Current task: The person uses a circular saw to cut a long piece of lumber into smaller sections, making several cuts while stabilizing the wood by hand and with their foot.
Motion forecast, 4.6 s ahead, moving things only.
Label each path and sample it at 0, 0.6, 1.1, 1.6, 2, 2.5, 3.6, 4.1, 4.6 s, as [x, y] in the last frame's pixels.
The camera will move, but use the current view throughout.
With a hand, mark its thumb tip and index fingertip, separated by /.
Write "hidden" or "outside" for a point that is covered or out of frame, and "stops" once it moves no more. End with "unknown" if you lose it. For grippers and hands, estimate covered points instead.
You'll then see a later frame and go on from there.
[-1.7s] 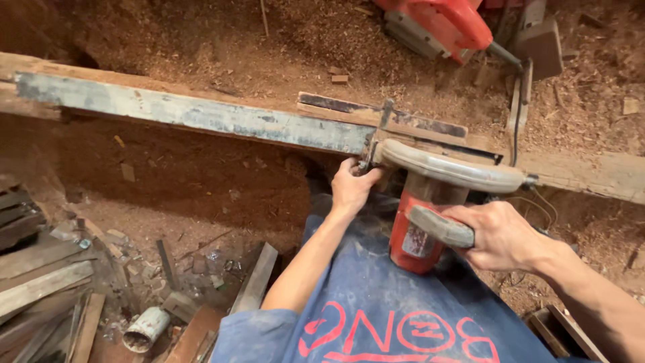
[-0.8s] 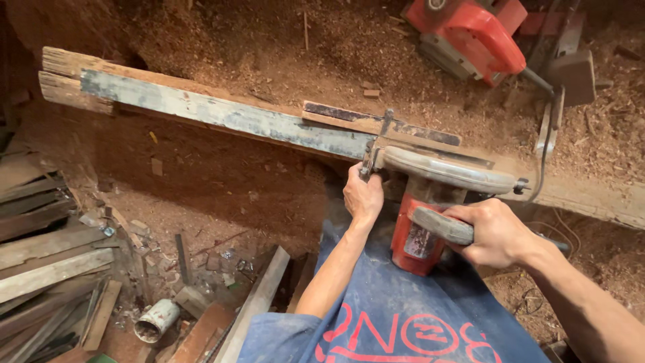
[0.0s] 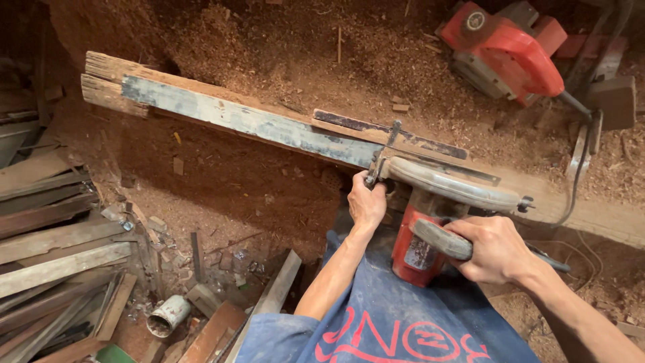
red and grey circular saw with wooden guide fence: [435, 202] [426, 198] [417, 197] [411, 195] [390, 194] [391, 189] [359, 168] [360, 175] [349, 167]
left hand: [381, 182]/[371, 173] [371, 180]/[358, 170] [363, 178]/[347, 168] [358, 177]/[341, 169] [340, 176]/[327, 168] [336, 173]/[321, 163] [318, 158]/[307, 147] [315, 162]/[308, 151] [305, 155]/[300, 147]
right hand: [460, 257]/[442, 231] [448, 253]/[429, 225] [440, 250]/[420, 222] [432, 246]/[413, 219] [420, 244]/[402, 219] [421, 242]/[406, 216] [363, 216]/[363, 194] [370, 219]/[364, 197] [363, 212]/[351, 190]

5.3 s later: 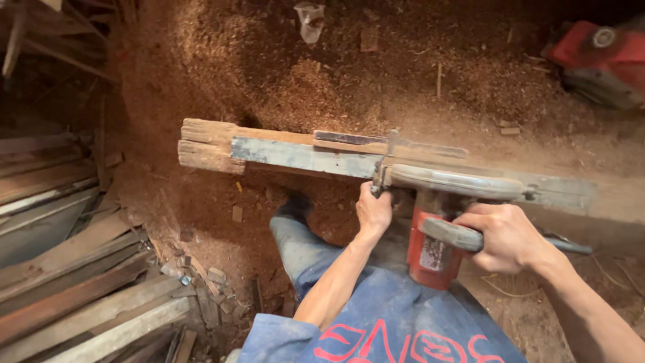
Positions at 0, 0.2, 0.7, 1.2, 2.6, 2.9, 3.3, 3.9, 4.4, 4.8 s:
red and grey circular saw with wooden guide fence: [443, 202] [441, 203] [419, 203] [416, 200] [382, 189] [371, 189] [340, 192] [326, 188] [310, 184] [288, 181]
left hand: [387, 191]/[377, 183] [384, 192]/[374, 185] [366, 193]/[358, 187] [364, 190]/[354, 185] [332, 181]/[327, 176] [320, 180]/[314, 173] [295, 183]/[287, 179] [285, 177]/[276, 177] [268, 175]/[259, 174] [252, 170]/[244, 170]
right hand: [473, 251]/[451, 225] [472, 248]/[448, 226] [449, 251]/[433, 229] [443, 252]/[427, 229] [400, 233]/[384, 214] [384, 231]/[368, 213] [357, 238]/[346, 218] [340, 231]/[331, 213] [322, 226]/[315, 209] [296, 220]/[294, 206]

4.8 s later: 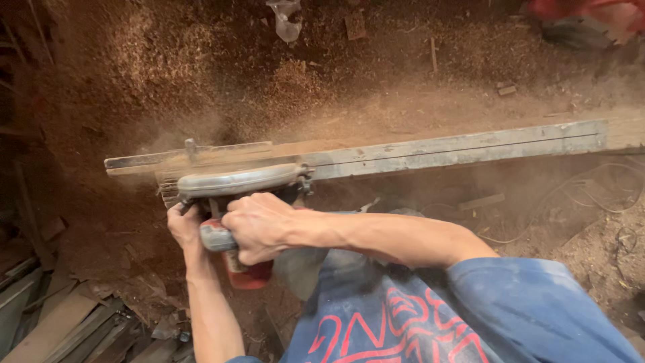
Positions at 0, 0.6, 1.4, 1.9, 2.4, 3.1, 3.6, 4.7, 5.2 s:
red and grey circular saw with wooden guide fence: [238, 204] [236, 206] [419, 145] [439, 113] [426, 137] [443, 154] [446, 150] [438, 137] [436, 141]
left hand: [200, 199]/[192, 202] [176, 215]/[144, 217] [460, 155]/[446, 149] [467, 98]/[455, 113] [442, 131]/[439, 127] [449, 154]/[445, 151] [453, 148]/[456, 149] [485, 140]/[467, 145] [491, 146]/[452, 146]
right hand: [250, 247]/[245, 233] [286, 240]/[256, 221] [451, 161]/[442, 143] [542, 74]/[537, 87] [515, 88]/[508, 124] [520, 112]/[526, 142] [523, 118]/[526, 139] [510, 105]/[509, 121] [506, 113]/[517, 122]

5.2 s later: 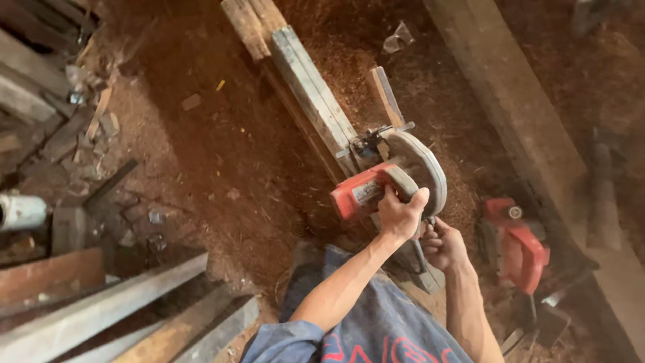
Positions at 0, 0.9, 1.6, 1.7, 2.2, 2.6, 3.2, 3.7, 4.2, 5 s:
red and grey circular saw with wooden guide fence: [395, 176] [438, 228] [422, 305] [421, 304] [415, 292] [409, 289] [397, 269] [389, 257] [387, 249] [376, 233]
left hand: [424, 189]/[403, 180] [306, 211]/[304, 213] [391, 265]/[378, 248] [387, 262]/[375, 242] [384, 250]/[373, 229] [378, 245]/[373, 234] [362, 229]/[361, 219] [354, 217]/[353, 206] [353, 207]/[351, 197] [347, 199]/[343, 192]
right hand: [434, 218]/[434, 225] [428, 255]/[431, 239] [418, 353]/[423, 323] [418, 354]/[419, 324] [412, 340]/[416, 323] [411, 332]/[413, 313] [407, 317]/[406, 296] [397, 305]/[399, 286] [390, 290]/[396, 272] [371, 272]/[375, 257]

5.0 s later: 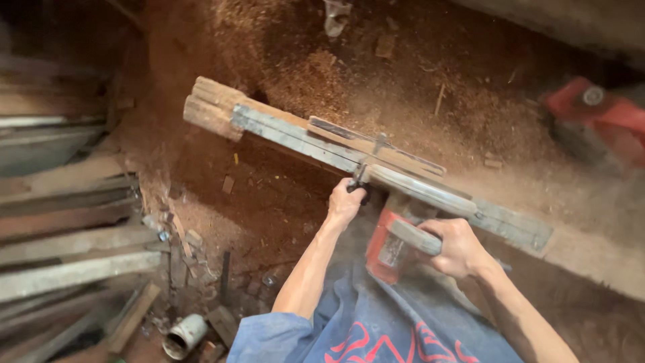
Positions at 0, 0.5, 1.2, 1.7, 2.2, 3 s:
red and grey circular saw with wooden guide fence: [408, 208] [395, 205] [361, 192] [322, 182] [294, 158] [326, 166]
left hand: [363, 191]/[359, 185] [345, 188]/[340, 179] [314, 174]/[313, 168] [275, 166]/[273, 160] [250, 142]/[249, 138] [264, 148]/[259, 136]
right hand: [419, 255]/[416, 236] [418, 248]/[407, 229] [385, 235]/[377, 217] [345, 220]/[334, 205] [309, 196]/[302, 183] [383, 224]/[363, 194]

